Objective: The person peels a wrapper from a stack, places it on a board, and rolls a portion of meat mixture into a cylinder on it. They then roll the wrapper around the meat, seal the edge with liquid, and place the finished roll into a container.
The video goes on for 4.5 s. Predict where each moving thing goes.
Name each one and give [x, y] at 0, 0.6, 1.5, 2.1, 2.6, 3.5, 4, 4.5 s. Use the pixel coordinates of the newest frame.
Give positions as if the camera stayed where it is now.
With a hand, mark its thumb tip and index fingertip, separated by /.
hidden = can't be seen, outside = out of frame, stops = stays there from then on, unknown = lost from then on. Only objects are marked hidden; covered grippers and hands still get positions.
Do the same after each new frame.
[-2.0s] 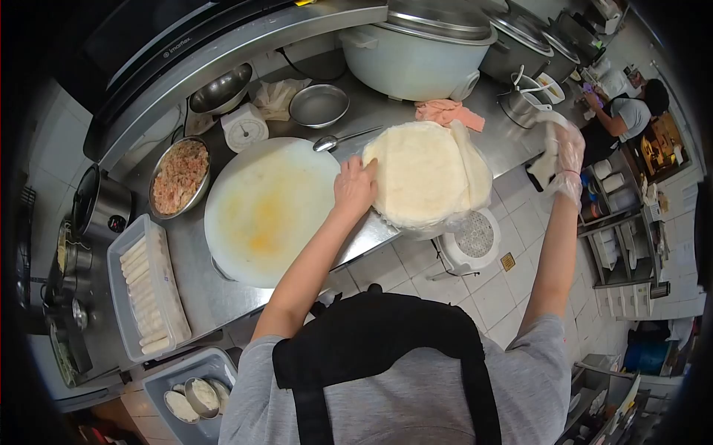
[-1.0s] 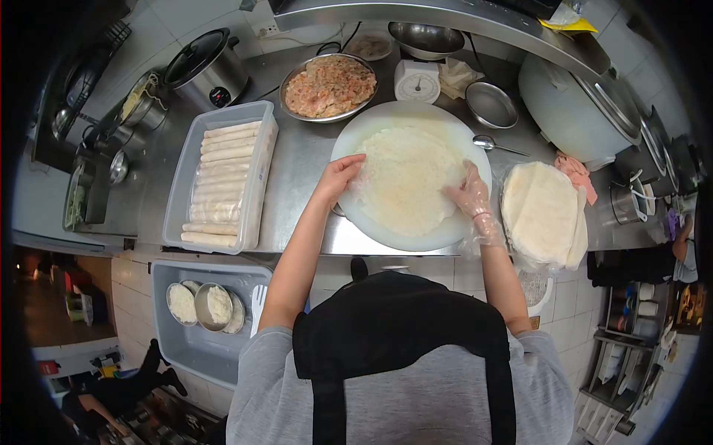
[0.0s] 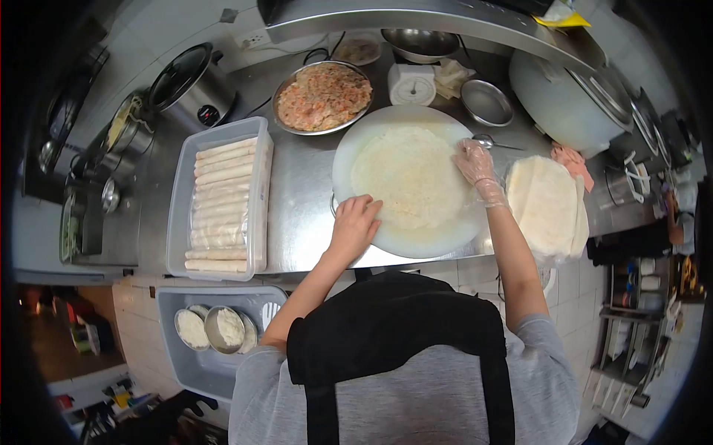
portion of pink meat mixture: hidden hidden [349, 88] [380, 66] [412, 47] stops
left hand: [377, 224]/[379, 205] [303, 158]/[291, 146] [303, 125]/[288, 123] [305, 147]/[290, 141] [319, 188]/[311, 174] [326, 219]/[325, 197] [318, 223]/[305, 200] [328, 218]/[313, 193]
right hand: [457, 155]/[461, 146] [338, 118]/[338, 81] [339, 88]/[332, 80] [414, 1]/[398, 1] [424, 7]/[416, 6] [420, 31]/[427, 18] [404, 30]/[412, 17] [330, 72]/[338, 56]

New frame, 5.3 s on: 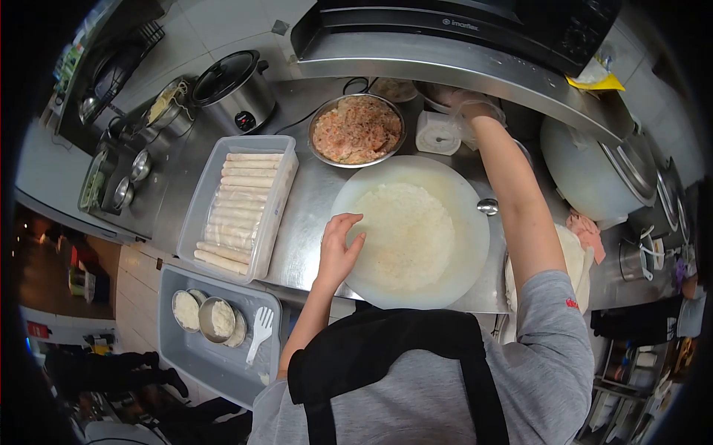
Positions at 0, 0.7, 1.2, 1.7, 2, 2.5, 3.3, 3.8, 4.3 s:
portion of pink meat mixture: [448, 97] [406, 231] [390, 244] [394, 245] [385, 243] [378, 242] [378, 240] [372, 236] [364, 241]
left hand: [361, 236]/[359, 218] [368, 282]/[370, 268] [365, 286]/[367, 270] [394, 302]/[399, 286] [396, 304]/[400, 286] [393, 305]/[399, 285] [385, 310]/[396, 289] [384, 309]/[396, 291] [360, 295]/[362, 271]
right hand: [425, 78]/[428, 63] [407, 237]/[403, 214] [387, 259]/[388, 236] [399, 264]/[395, 234] [386, 262]/[377, 231] [382, 253]/[376, 229] [387, 246]/[387, 225] [370, 247]/[376, 235] [378, 271]/[359, 237]

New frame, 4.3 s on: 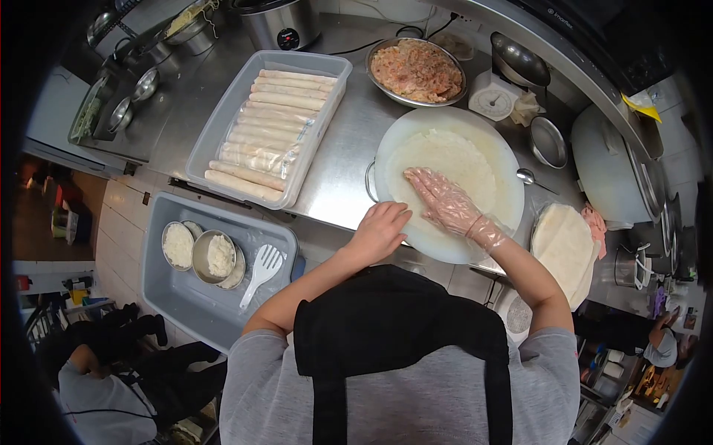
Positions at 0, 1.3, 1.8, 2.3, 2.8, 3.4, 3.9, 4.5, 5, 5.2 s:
left hand: [403, 237]/[411, 212] [396, 207]/[399, 175] [403, 199]/[393, 137] stops
right hand: [425, 215]/[414, 176] [421, 189]/[425, 169] [410, 182]/[413, 170] [409, 189]/[413, 167] [426, 192]/[430, 176] [437, 201]/[443, 178] [444, 192]/[443, 178] [443, 202]/[449, 183] [451, 201]/[455, 181] [453, 206]/[458, 186]

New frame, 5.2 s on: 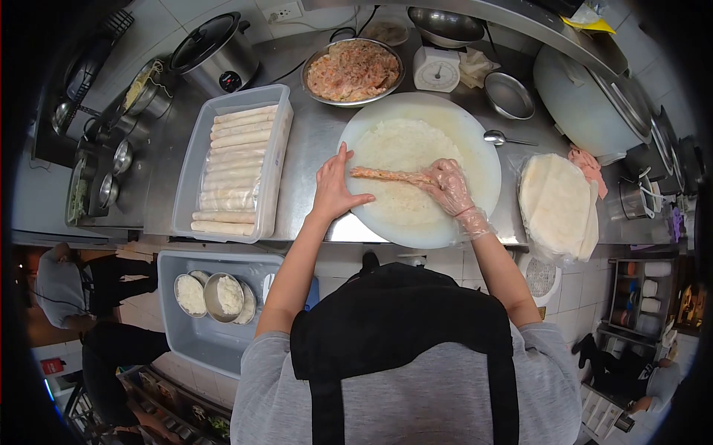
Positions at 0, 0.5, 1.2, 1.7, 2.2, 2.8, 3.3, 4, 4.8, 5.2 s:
thin round spring roll wrapper: [407, 171] [407, 171] [407, 171] [407, 171] [407, 171] [407, 169] [407, 152] [408, 154] [408, 155] [404, 161]
portion of pink meat mixture: [394, 176] [395, 176] [398, 176] [404, 178] [406, 178] [408, 178] [412, 164] [410, 167] hidden hidden
left hand: [371, 201]/[341, 142] [372, 201]/[341, 142] [372, 202]/[341, 143] [371, 201]/[341, 142] [369, 194]/[350, 148] [404, 208]/[403, 204] [400, 173]/[406, 154] [398, 174]/[396, 156] [428, 181]/[420, 162] [387, 175]/[380, 158]
right hand: [423, 191]/[423, 170] [426, 182]/[422, 167] [425, 188]/[425, 175] [444, 191]/[443, 171] [450, 197]/[449, 173] [451, 202]/[462, 164] [447, 146]/[450, 140] [439, 152]/[443, 146] [412, 131]/[424, 138] [380, 134]/[394, 131]

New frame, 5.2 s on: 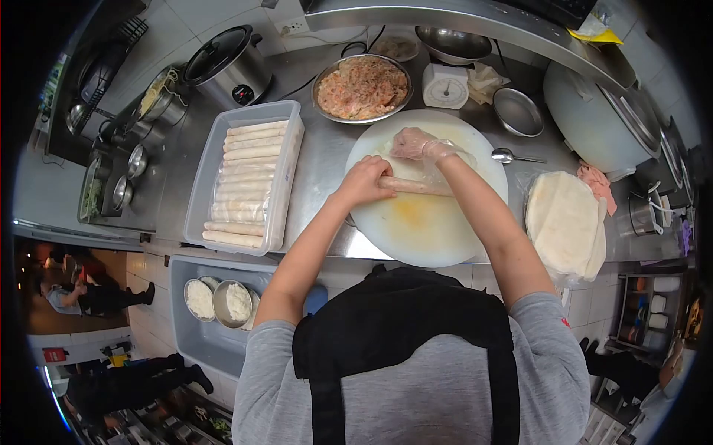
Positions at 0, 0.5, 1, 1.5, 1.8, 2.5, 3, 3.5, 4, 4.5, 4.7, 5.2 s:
left hand: [394, 194]/[387, 177] [379, 195]/[375, 181] [397, 197]/[392, 182] [409, 198]/[403, 183] [418, 199]/[412, 183] [440, 200]/[434, 186] [463, 204]/[458, 190] [378, 200]/[371, 185] [382, 197]/[381, 183] [405, 215]/[412, 184] [406, 204]/[410, 172] [405, 189]/[414, 166]
right hand: [389, 152]/[402, 148] [388, 152]/[402, 151] [395, 155]/[402, 152] [399, 157]/[402, 155] [401, 156]/[401, 156] [416, 156]/[414, 149] [415, 156]/[415, 150] [450, 196]/[449, 188] [447, 190]/[447, 181] [442, 199]/[436, 189] [442, 186]/[435, 175] [435, 180]/[430, 173]

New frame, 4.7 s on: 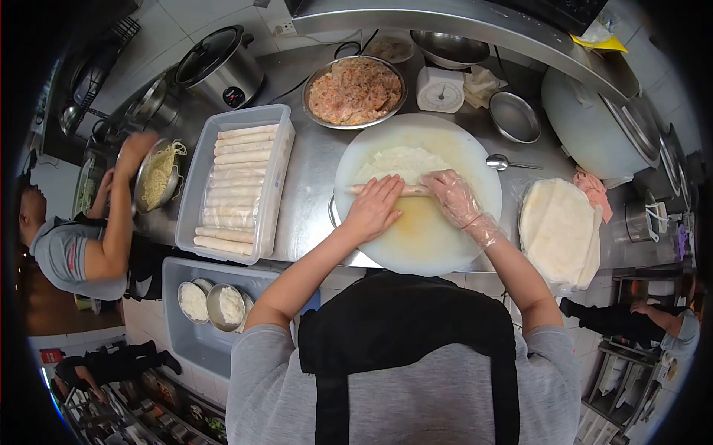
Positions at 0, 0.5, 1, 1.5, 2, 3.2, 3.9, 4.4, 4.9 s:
thin round spring roll wrapper: [405, 181] [403, 174] [403, 194] [409, 198] [407, 199] [408, 198] [396, 199] [400, 201] [404, 200]
left hand: [397, 212]/[401, 180] [396, 197]/[405, 174] [400, 218]/[409, 194] [416, 237]/[410, 197] [412, 238]/[399, 199] stops
right hand: [434, 194]/[428, 183] [427, 188]/[422, 180] [424, 205]/[420, 195] [507, 119]/[515, 112] [446, 168]/[461, 158] [509, 125]/[519, 111] [390, 192]/[399, 171] [390, 183]/[402, 162] [390, 171]/[405, 155]

